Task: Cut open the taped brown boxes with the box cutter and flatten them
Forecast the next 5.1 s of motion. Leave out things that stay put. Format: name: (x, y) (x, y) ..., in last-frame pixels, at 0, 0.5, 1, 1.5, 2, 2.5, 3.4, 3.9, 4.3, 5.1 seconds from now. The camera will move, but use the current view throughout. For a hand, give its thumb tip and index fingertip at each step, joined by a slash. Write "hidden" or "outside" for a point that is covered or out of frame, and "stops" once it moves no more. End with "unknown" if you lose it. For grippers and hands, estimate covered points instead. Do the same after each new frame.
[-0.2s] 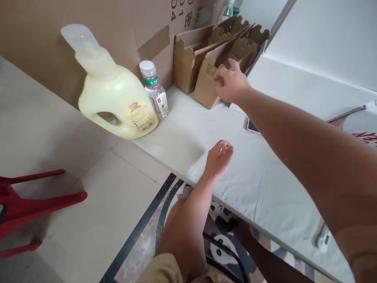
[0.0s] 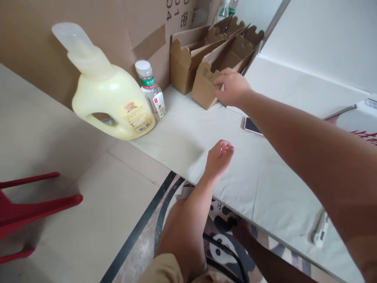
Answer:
white box cutter: (320, 229) (320, 229) (320, 229) (320, 229) (320, 229) (320, 229) (320, 229) (339, 220) outside outside
small brown cardboard box: (219, 71) (304, 207) hidden hidden hidden outside hidden hidden hidden hidden
left hand: (233, 147)/(232, 151) (232, 157)/(240, 144) (305, 211)/(312, 177) (290, 185)/(279, 176) (294, 185)/(290, 167) (257, 154)/(251, 150) (323, 216)/(320, 197) (319, 214)/(330, 201) (324, 216)/(340, 206) (342, 232)/(358, 221)
right hand: (213, 91)/(212, 87) outside (356, 231)/(340, 219) outside/(371, 226) (363, 245)/(358, 225) (335, 241)/(329, 207) (373, 239)/(353, 222) (329, 225)/(320, 209) outside outside

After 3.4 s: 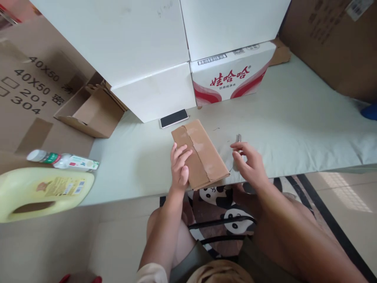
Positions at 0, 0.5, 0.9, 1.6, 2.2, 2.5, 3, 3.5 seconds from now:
white box cutter: (238, 148) (237, 149) (227, 151) (194, 165) (193, 158) (198, 161) (223, 204) hidden
left hand: (184, 168)/(192, 152) (181, 168)/(190, 153) (184, 167)/(192, 153) (194, 170)/(201, 155) (195, 169)/(202, 155) (195, 170)/(201, 157) (193, 171)/(201, 157) (188, 171)/(196, 157)
right hand: (233, 153)/(227, 149) (237, 156)/(233, 148) (231, 162)/(227, 151) (197, 155)/(196, 145) (196, 153)/(194, 141) (201, 151)/(198, 151) (229, 184)/(214, 181) unknown

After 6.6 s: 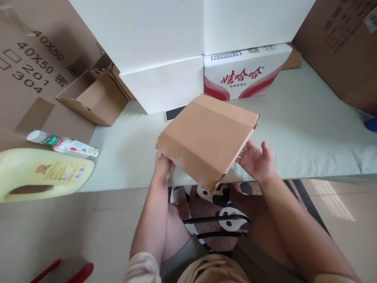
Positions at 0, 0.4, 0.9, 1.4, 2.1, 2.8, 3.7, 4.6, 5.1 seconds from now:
small brown cardboard box: (207, 140) (213, 152) (247, 158) (348, 34) hidden hidden hidden (295, 51) (295, 51)
small brown cardboard box: (94, 97) (94, 97) (94, 97) (94, 97) (94, 97) (103, 104) (211, 158) (200, 157) (190, 135)
left hand: (174, 145)/(172, 144) (173, 149)/(172, 142) (173, 153)/(171, 143) (177, 148)/(178, 147) (145, 159)/(146, 157) (140, 156)/(141, 156) (160, 155)/(176, 144) (166, 144)/(173, 138) (166, 142)/(181, 145)
right hand: (262, 138)/(237, 140) (244, 146)/(238, 145) (285, 162)/(287, 162) (331, 100)/(345, 100) (170, 133)/(170, 129) (96, 118)/(96, 109) (227, 154)/(230, 136) (242, 153)/(234, 144) (213, 167)/(213, 142)

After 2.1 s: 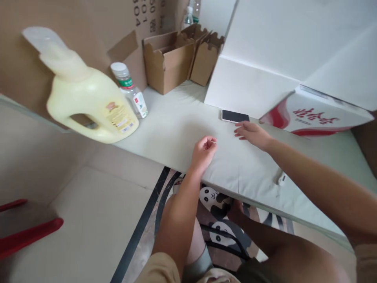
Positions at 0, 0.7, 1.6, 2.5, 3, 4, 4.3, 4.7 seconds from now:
white box cutter: (282, 178) (282, 178) (282, 178) (282, 178) (282, 178) (287, 166) (292, 165) (346, 183)
small brown cardboard box: (168, 63) (172, 68) (271, 174) (252, 167) (248, 141) (243, 151) (252, 156) (265, 163)
left hand: (218, 145)/(217, 143) (206, 139)/(206, 139) (258, 151)/(260, 147) (248, 141)/(248, 139) (238, 138)/(238, 147) (256, 154)/(259, 145) (263, 158)/(263, 148) (276, 169)/(277, 155)
right hand: (235, 131)/(234, 127) (171, 79)/(175, 71) (307, 179)/(310, 164) (322, 185)/(308, 173) (293, 186)/(300, 162) (285, 174)/(282, 167) (300, 172)/(289, 162) (329, 176)/(332, 170)

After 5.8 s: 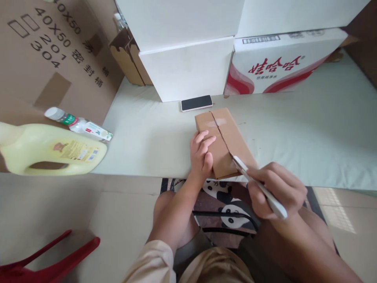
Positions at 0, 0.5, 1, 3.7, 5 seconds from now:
white box cutter: (260, 187) (250, 152) (246, 137) stops
small brown cardboard box: (224, 144) (223, 143) (218, 133) (233, 130) outside
left hand: (209, 154)/(216, 138) (203, 151)/(208, 137) (187, 136)/(190, 133) (192, 139)/(194, 134) (206, 152)/(207, 158)

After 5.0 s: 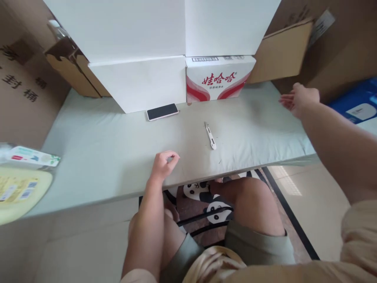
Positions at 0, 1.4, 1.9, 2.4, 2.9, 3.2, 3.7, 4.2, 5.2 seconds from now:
small brown cardboard box: (280, 53) hidden hidden hidden hidden hidden hidden (257, 81) (257, 81)
small brown cardboard box: (94, 77) (88, 84) (77, 86) (69, 100) (72, 91) (70, 96) (51, 118) (135, 149) (220, 127)
small brown cardboard box: (71, 69) (71, 69) (71, 69) (71, 69) (71, 69) (66, 86) (49, 119) (63, 131) (63, 131)
left hand: (177, 156)/(179, 162) (106, 158)/(114, 168) (101, 161)/(114, 169) (100, 161)/(115, 171) (126, 158)/(134, 165) (119, 157)/(129, 162) (116, 156)/(128, 165) (95, 171)/(102, 161) (173, 147)/(179, 142)
right hand: (291, 91)/(285, 95) (76, 80)/(74, 63) (62, 83)/(70, 79) (61, 93)/(62, 89) (48, 87)/(42, 66) (50, 83)/(58, 86) (36, 118)/(53, 117) (163, 162)/(148, 152) (232, 144)/(234, 134)

